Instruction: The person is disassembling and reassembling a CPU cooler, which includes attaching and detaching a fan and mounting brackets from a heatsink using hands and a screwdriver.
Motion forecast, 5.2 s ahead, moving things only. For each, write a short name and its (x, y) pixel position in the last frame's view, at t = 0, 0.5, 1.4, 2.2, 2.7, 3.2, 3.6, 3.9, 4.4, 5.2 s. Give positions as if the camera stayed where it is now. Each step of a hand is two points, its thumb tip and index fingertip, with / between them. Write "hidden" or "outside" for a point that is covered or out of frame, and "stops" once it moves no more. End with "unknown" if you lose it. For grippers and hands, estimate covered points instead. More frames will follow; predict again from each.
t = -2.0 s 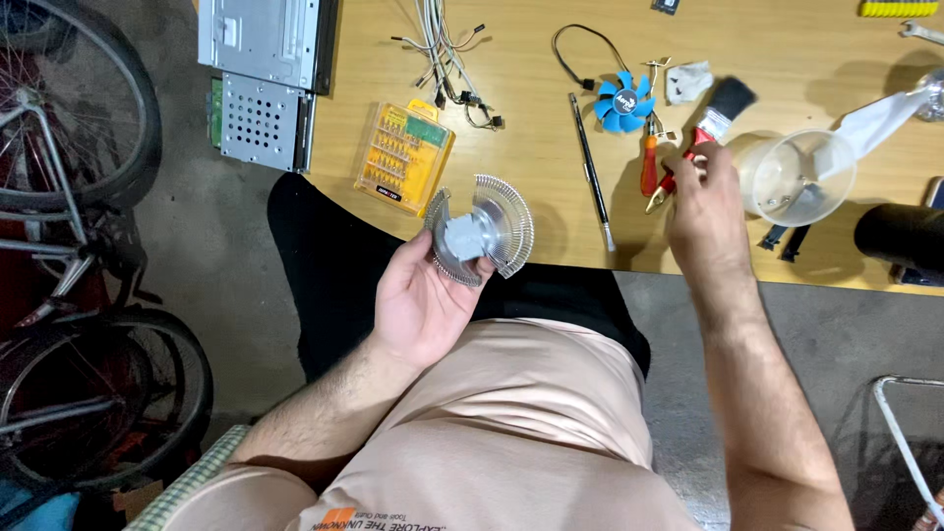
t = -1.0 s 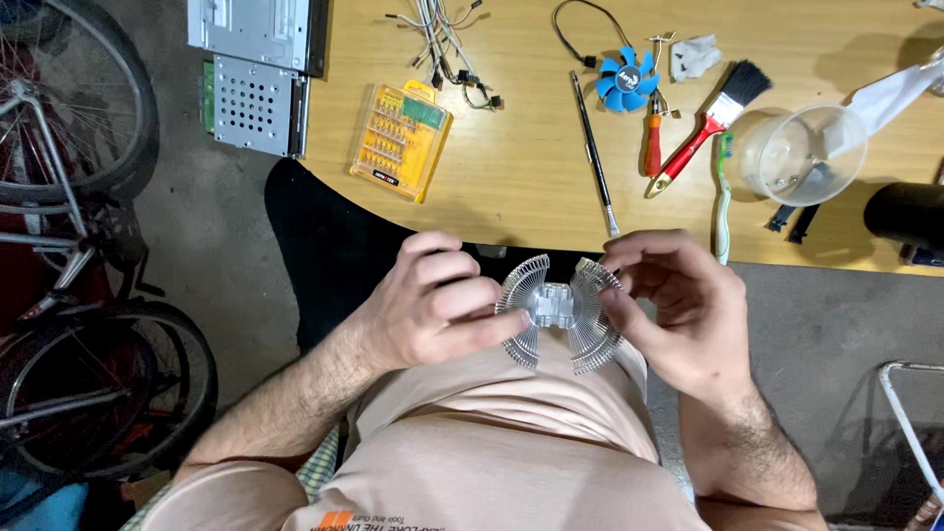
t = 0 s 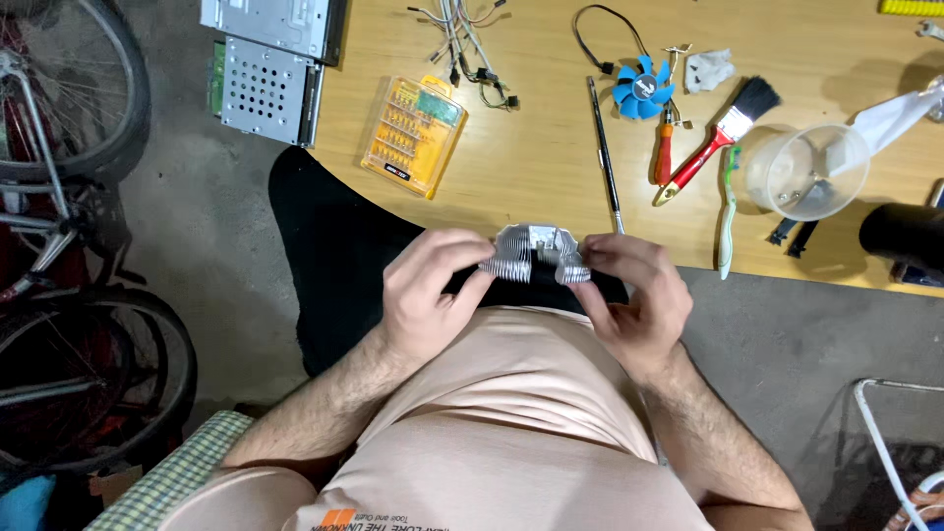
round finned aluminum heatsink: (537, 254) (504, 239) (527, 216) (536, 172) (538, 176) (536, 185) (533, 194) (535, 207) (537, 206) (542, 212)
metal mounting bracket clip: (676, 87) (676, 87) (676, 87) (679, 67) (676, 76) (716, 77) (607, 215) (561, 232) (553, 239) (535, 222)
left hand: (494, 257)/(496, 248) (471, 253)/(479, 260) (509, 210)/(500, 187) (515, 178)/(500, 155) (514, 182)/(500, 162) (512, 193)/(496, 172) (508, 210)/(490, 189) (507, 226)/(488, 207) (512, 226)/(490, 209) (518, 228)/(497, 212)
right hand: (570, 273)/(595, 260) (546, 270)/(559, 242) (559, 214)/(570, 187) (669, 117)/(685, 104) (677, 108)/(681, 111) (706, 112)/(703, 116) (628, 225)/(629, 214) (581, 264)/(589, 243) (568, 266)/(580, 245) (555, 239)/(588, 237)

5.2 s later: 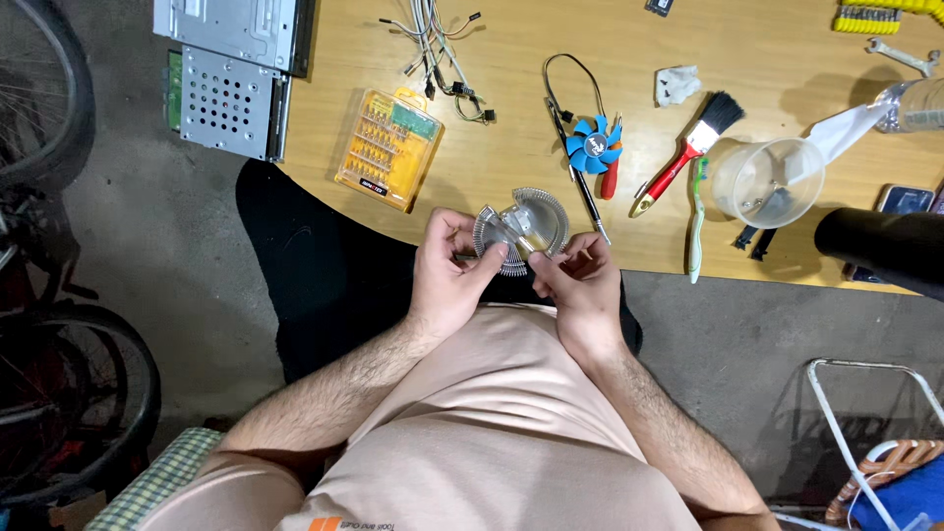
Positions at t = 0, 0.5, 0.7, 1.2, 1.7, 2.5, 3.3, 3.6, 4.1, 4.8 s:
round finned aluminum heatsink: (521, 229) (520, 225) (517, 223) (520, 224) (516, 223) (502, 220) (491, 201) (473, 199) (465, 210) (476, 221)
metal mounting bracket clip: (515, 239) (512, 217) (510, 215) (511, 218) (509, 217) (504, 216) (492, 197) (473, 196) (464, 211) (475, 221)
blue cooler fan with black cable: (594, 145) (594, 145) (594, 145) (594, 145) (594, 145) (590, 142) (550, 181) (465, 188) stops
left hand: (498, 246)/(476, 231) (500, 245)/(477, 230) (497, 243)/(474, 228) (498, 244)/(477, 229) (495, 241)/(474, 227) (484, 231)/(466, 215) (475, 211)/(457, 198) (456, 209)/(439, 196) (449, 220)/(430, 204) (456, 228)/(439, 212)
right hand: (535, 255)/(566, 252) (535, 241)/(568, 243) (531, 245)/(566, 243) (530, 246)/(559, 236) (525, 257)/(546, 242) (587, 177)/(599, 104) (614, 154)/(611, 133) (554, 213)/(546, 192) (511, 214)/(515, 184) (506, 230)/(520, 223)

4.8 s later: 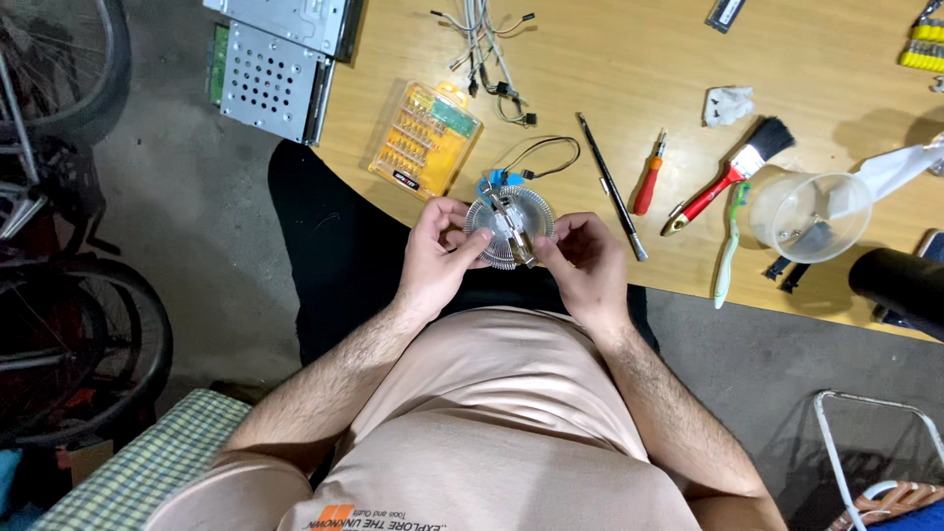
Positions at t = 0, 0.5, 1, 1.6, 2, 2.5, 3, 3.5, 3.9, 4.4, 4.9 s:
round finned aluminum heatsink: (509, 227) (459, 227) (435, 226) (443, 221) (448, 223) (458, 228) (460, 234) (458, 237) (460, 237) (464, 237) (477, 239)
metal mounting bracket clip: (509, 227) (461, 229) (435, 226) (444, 221) (450, 223) (460, 228) (461, 234) (460, 237) (462, 235) (464, 235) (477, 239)
blue cooler fan with black cable: (500, 189) (500, 189) (500, 189) (518, 211) (532, 225) (542, 329) (538, 350) (534, 345) (533, 355) (533, 355) (566, 313)
left hand: (489, 232)/(472, 214) (442, 230)/(428, 219) (418, 228)/(408, 221) (426, 223)/(413, 214) (431, 227)/(420, 216) (440, 232)/(428, 221) (441, 238)/(428, 228) (441, 240)/(429, 230) (442, 241)/(430, 230) (446, 240)/(432, 229) (459, 244)/(445, 230)
right hand: (539, 240)/(553, 233) (521, 230)/(521, 183) (517, 184)/(515, 166) (533, 226)/(533, 193) (541, 241)/(552, 219) (542, 296)/(541, 315) (535, 319)/(521, 327) (558, 322)/(518, 318) (547, 351)/(530, 341) (552, 372)/(535, 339) (564, 336)/(575, 305)

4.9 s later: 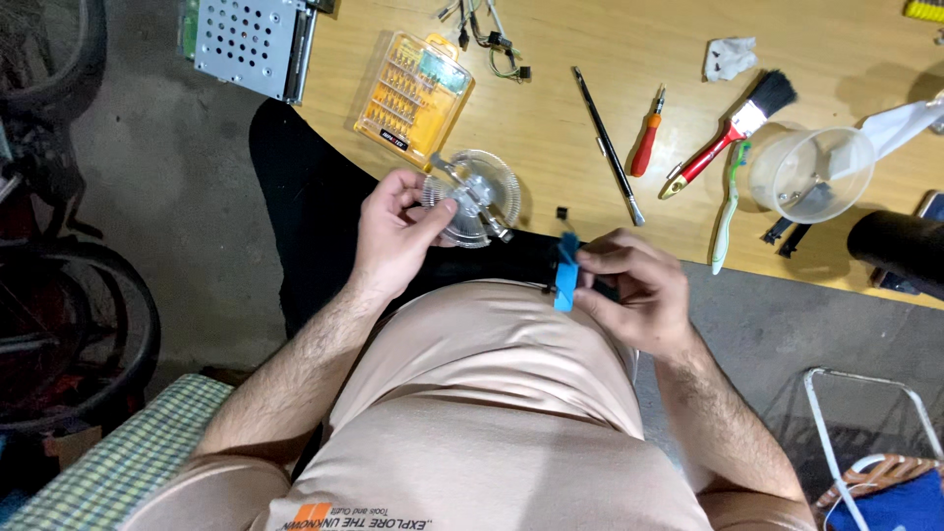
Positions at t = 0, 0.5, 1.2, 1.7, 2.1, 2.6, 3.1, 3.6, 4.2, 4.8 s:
round finned aluminum heatsink: (472, 198) (511, 213) (525, 223) (529, 219) (535, 223) (546, 203) (548, 194) (549, 181) (558, 188) (561, 189)
metal mounting bracket clip: (472, 198) (505, 209) (521, 220) (513, 210) (517, 211) (529, 194) (534, 185) (531, 175) (536, 183) (537, 182)
blue cooler fan with black cable: (565, 271) (548, 257) (634, 260) (529, 253) (526, 240) (540, 213) (540, 201) (549, 191) (552, 186) (556, 187)
left hand: (453, 203)/(438, 189) (485, 220)/(473, 203) (500, 235)/(484, 214) (497, 241)/(485, 220) (504, 253)/(487, 237) (524, 241)/(504, 224) (520, 235)/(503, 215) (525, 220)/(502, 208) (532, 230)/(508, 212) (533, 229)/(510, 212)
right hand: (563, 294)/(575, 260) (566, 276)/(565, 277) (630, 272)/(659, 253) (547, 260)/(545, 261) (545, 253)/(543, 253) (572, 225)/(548, 214) (565, 210)/(542, 204) (567, 209)/(557, 199) (569, 195)/(564, 207) (572, 201)/(568, 213)

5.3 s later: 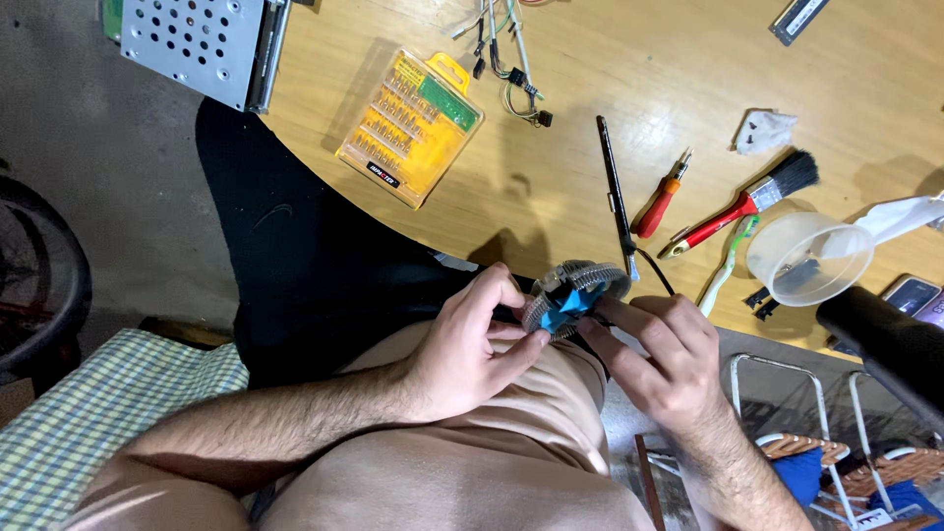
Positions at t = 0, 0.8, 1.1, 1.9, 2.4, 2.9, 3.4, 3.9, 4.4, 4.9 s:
round finned aluminum heatsink: (575, 296) (550, 287) (557, 330) (559, 368) (556, 358) (542, 347) (528, 345) (530, 347) (522, 349) (518, 340)
metal mounting bracket clip: (550, 282) (549, 284) (558, 330) (557, 372) (565, 355) (544, 347) (528, 343) (529, 348) (522, 351) (516, 341)
blue cooler fan with black cable: (571, 305) (552, 291) (554, 333) (556, 370) (564, 348) (551, 330) (533, 333) (529, 358) (521, 365) (516, 357)
left hand: (542, 339)/(521, 312) (507, 287)/(508, 268) (506, 315)/(518, 292) (507, 330)/(522, 292) (514, 365)/(533, 315) (505, 343)/(526, 315) (509, 339)/(514, 313) (525, 347)/(528, 336) (517, 342)/(520, 338) (509, 342)/(515, 340)
right hand: (592, 332)/(583, 331) (607, 322)/(572, 295) (597, 351)/(559, 337) (585, 399)/(576, 370) (556, 404)/(571, 360) (550, 397)/(557, 339) (543, 372)/(537, 345) (562, 342)/(545, 337) (557, 339)/(539, 336) (554, 331)/(544, 329)

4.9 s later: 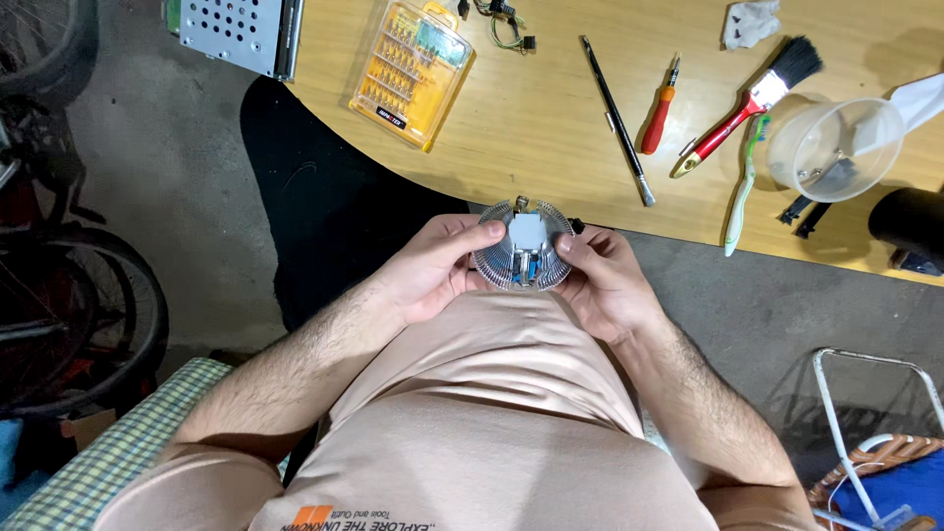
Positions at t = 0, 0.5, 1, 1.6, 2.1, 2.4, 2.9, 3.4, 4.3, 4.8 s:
round finned aluminum heatsink: (525, 245) (532, 260) (537, 272) (517, 280) (528, 306) (522, 308) (520, 281) (554, 256) (620, 217) (600, 220)
metal mounting bracket clip: (524, 246) (517, 267) (528, 288) (526, 289) (538, 346) (532, 331) (527, 297) (562, 267) (631, 221) (615, 223)
blue cooler fan with black cable: (525, 263) (514, 253) (514, 276) (528, 272) (539, 316) (534, 309) (532, 282) (568, 252) (633, 212) (618, 219)
left hand: (508, 226)/(519, 237) (515, 306)/(521, 253) (527, 315)/(554, 252) (473, 314)/(509, 222) (481, 348)/(512, 269) (469, 344)/(502, 261) (480, 326)/(502, 237) (525, 301)/(533, 219) (607, 248)/(611, 182) (594, 258)/(586, 189)
right hand: (564, 241)/(555, 245) (556, 276)/(562, 191) (557, 284)/(551, 198) (649, 267)/(588, 248) (543, 374)/(568, 346) (538, 385)/(570, 335) (539, 336)/(565, 298) (586, 306)/(606, 267) (648, 213)/(673, 137) (656, 137)/(675, 113)

